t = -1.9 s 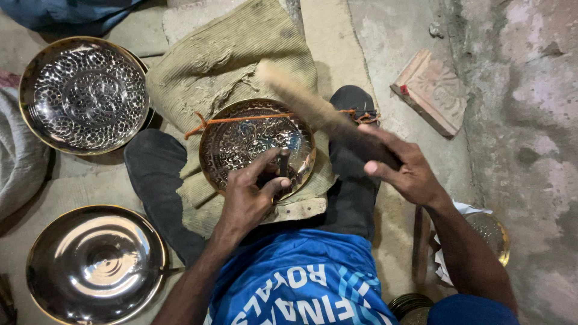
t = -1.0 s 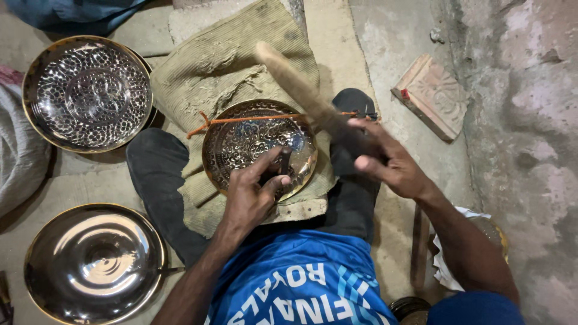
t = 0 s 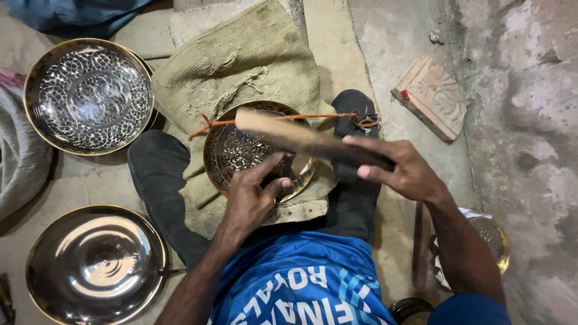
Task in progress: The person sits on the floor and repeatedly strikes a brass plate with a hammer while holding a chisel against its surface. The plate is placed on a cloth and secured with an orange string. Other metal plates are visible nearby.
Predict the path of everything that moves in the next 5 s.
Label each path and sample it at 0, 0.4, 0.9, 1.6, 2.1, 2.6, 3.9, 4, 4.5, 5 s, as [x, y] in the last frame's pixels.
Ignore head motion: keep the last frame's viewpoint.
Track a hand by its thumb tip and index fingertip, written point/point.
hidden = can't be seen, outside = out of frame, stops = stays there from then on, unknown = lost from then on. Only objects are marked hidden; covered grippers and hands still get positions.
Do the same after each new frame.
wooden mallet stick: [312, 143] [321, 132] [313, 126] [313, 141] [316, 128] [321, 110] [336, 137] [330, 154] [312, 169] [311, 153]
small metal chisel: [286, 166] [292, 162] [288, 161] [289, 162] [289, 160] [290, 161] [275, 172] [276, 172] [273, 176] [268, 172]
left hand: [290, 182]/[285, 152] [296, 183]/[291, 149] [290, 179]/[282, 147] [292, 178]/[283, 148] [294, 180]/[290, 148] [292, 181]/[289, 150] [271, 193]/[276, 159] [274, 194]/[277, 157] [274, 193]/[280, 161] [271, 191]/[267, 155]
right hand: [358, 176]/[346, 142] [362, 170]/[359, 133] [361, 165]/[350, 133] [360, 172]/[345, 139] [362, 163]/[351, 130] [364, 156]/[360, 119] [340, 190]/[348, 171] [343, 201]/[346, 178] [344, 205]/[346, 186] [344, 196]/[346, 176]

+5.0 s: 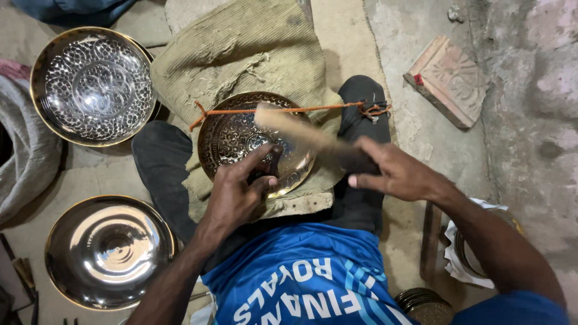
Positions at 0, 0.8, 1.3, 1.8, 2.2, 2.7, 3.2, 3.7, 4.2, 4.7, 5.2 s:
wooden mallet stick: [318, 142] [321, 153] [324, 147] [334, 141] [327, 140] [354, 125] [343, 138] [322, 150] [337, 137] [338, 146] [351, 100]
small metal chisel: [274, 162] [275, 161] [277, 159] [278, 162] [279, 161] [279, 160] [279, 160] [280, 161] [282, 161] stops
left hand: [278, 181]/[273, 144] [277, 177]/[276, 146] [275, 180]/[276, 147] [281, 182]/[283, 148] [281, 177]/[279, 145] [280, 179]/[278, 146] [281, 178]/[280, 146] [281, 178]/[278, 147] [281, 182]/[284, 149] [287, 181]/[287, 146] [288, 177]/[285, 143]
right hand: [352, 186]/[355, 165] [354, 192]/[359, 171] [354, 191]/[356, 164] [370, 183]/[362, 158] [371, 177]/[362, 151] [368, 168]/[365, 142] [366, 180]/[359, 153] [367, 187]/[358, 165] [360, 183]/[356, 155] [361, 186]/[360, 160] [356, 160]/[358, 126]

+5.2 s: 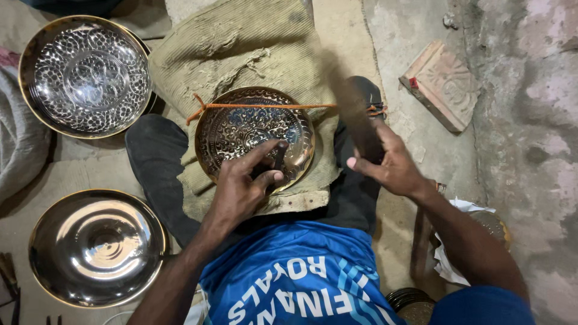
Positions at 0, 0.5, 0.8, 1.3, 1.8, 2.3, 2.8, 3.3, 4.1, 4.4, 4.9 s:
wooden mallet stick: [348, 101] [335, 107] [313, 143] [312, 141] [314, 138] [346, 95] [332, 99] [331, 123] [313, 135] [318, 129] [343, 117]
right hand: [351, 161]/[354, 126] [348, 167]/[351, 136] [360, 182]/[350, 157] [354, 181]/[343, 154] [355, 176]/[349, 150] [351, 151]/[358, 119] [350, 161]/[354, 122] [357, 170]/[352, 129] [361, 174]/[352, 146] [359, 170]/[352, 139] [354, 162]/[352, 131]

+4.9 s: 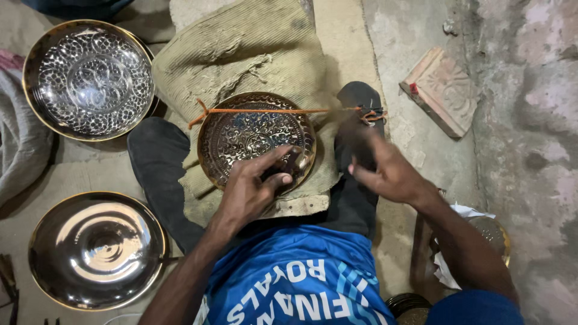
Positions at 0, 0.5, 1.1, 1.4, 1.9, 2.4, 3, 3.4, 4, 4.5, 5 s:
wooden mallet stick: [343, 122] [338, 97] [303, 137] [306, 123] [325, 100] [304, 136] [321, 107] [315, 83] [295, 134] [301, 136] [306, 129]
small metal chisel: [292, 162] [283, 158] [280, 158] [281, 155] [281, 155] [283, 158] [276, 157] stops
left hand: [287, 182]/[290, 150] [285, 176]/[282, 143] [286, 171]/[281, 150] [284, 172]/[278, 140] [284, 174]/[279, 141] [285, 172]/[280, 146] [281, 173]/[279, 142] stops
right hand: [355, 167]/[353, 136] [352, 150]/[354, 117] [367, 160]/[348, 136] [362, 158]/[349, 121] [354, 155]/[349, 114] [366, 164]/[348, 133] [355, 165]/[361, 115] [350, 145]/[353, 94] [347, 175]/[336, 136] [348, 176]/[337, 138] [353, 170]/[348, 134]

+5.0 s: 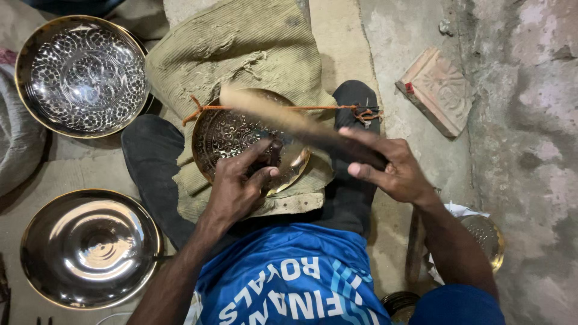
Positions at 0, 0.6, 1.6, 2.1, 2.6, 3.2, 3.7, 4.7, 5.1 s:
wooden mallet stick: [303, 128] [299, 141] [306, 140] [311, 127] [305, 132] [307, 117] [309, 83] [299, 137] [305, 122]
left hand: [277, 171]/[275, 139] [278, 173]/[279, 150] [280, 174]/[278, 143] [277, 178]/[280, 147] [278, 177]/[282, 146] [281, 166]/[275, 135] [282, 168]/[278, 137] [283, 172]/[280, 144] [283, 173]/[284, 141]
right hand: [349, 169]/[344, 133] [347, 182]/[339, 145] [348, 184]/[342, 148] [355, 175]/[354, 139] [351, 181]/[349, 146] [349, 157]/[343, 120] [360, 148]/[359, 108] [352, 174]/[341, 138] [357, 168]/[350, 133]

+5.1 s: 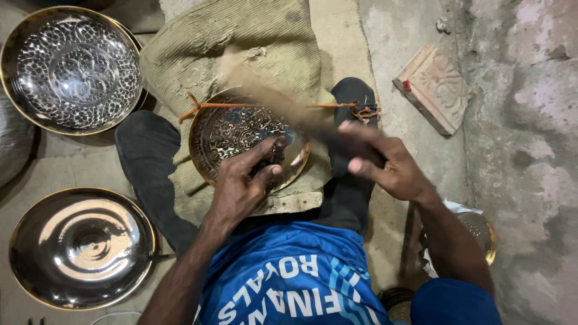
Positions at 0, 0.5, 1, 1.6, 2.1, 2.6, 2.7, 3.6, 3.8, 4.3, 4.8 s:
wooden mallet stick: [303, 119] [305, 144] [312, 112] [296, 108] [293, 120] [293, 125] [337, 71] [303, 125] [299, 132] [295, 120] [276, 112]
small metal chisel: [278, 152] [273, 158] [277, 153] [278, 151] [277, 151] [280, 151] [280, 151] [281, 154] [280, 155] [280, 156] [248, 148]
left hand: [280, 170]/[281, 138] [278, 169]/[278, 156] [282, 167]/[279, 137] [282, 167]/[274, 135] [283, 169]/[278, 139] [285, 168]/[280, 140] [284, 169]/[280, 135] [283, 173]/[283, 138] [283, 170]/[281, 148] [278, 176]/[278, 147] [254, 165]/[248, 127]
right hand: [354, 166]/[348, 131] [361, 183]/[356, 148] [341, 155]/[340, 121] [349, 139]/[330, 110] [354, 144]/[334, 111] [351, 155]/[333, 116] [350, 142]/[337, 111] [356, 159]/[340, 125] [351, 162]/[335, 133] [334, 156]/[331, 131] [302, 154]/[306, 133]

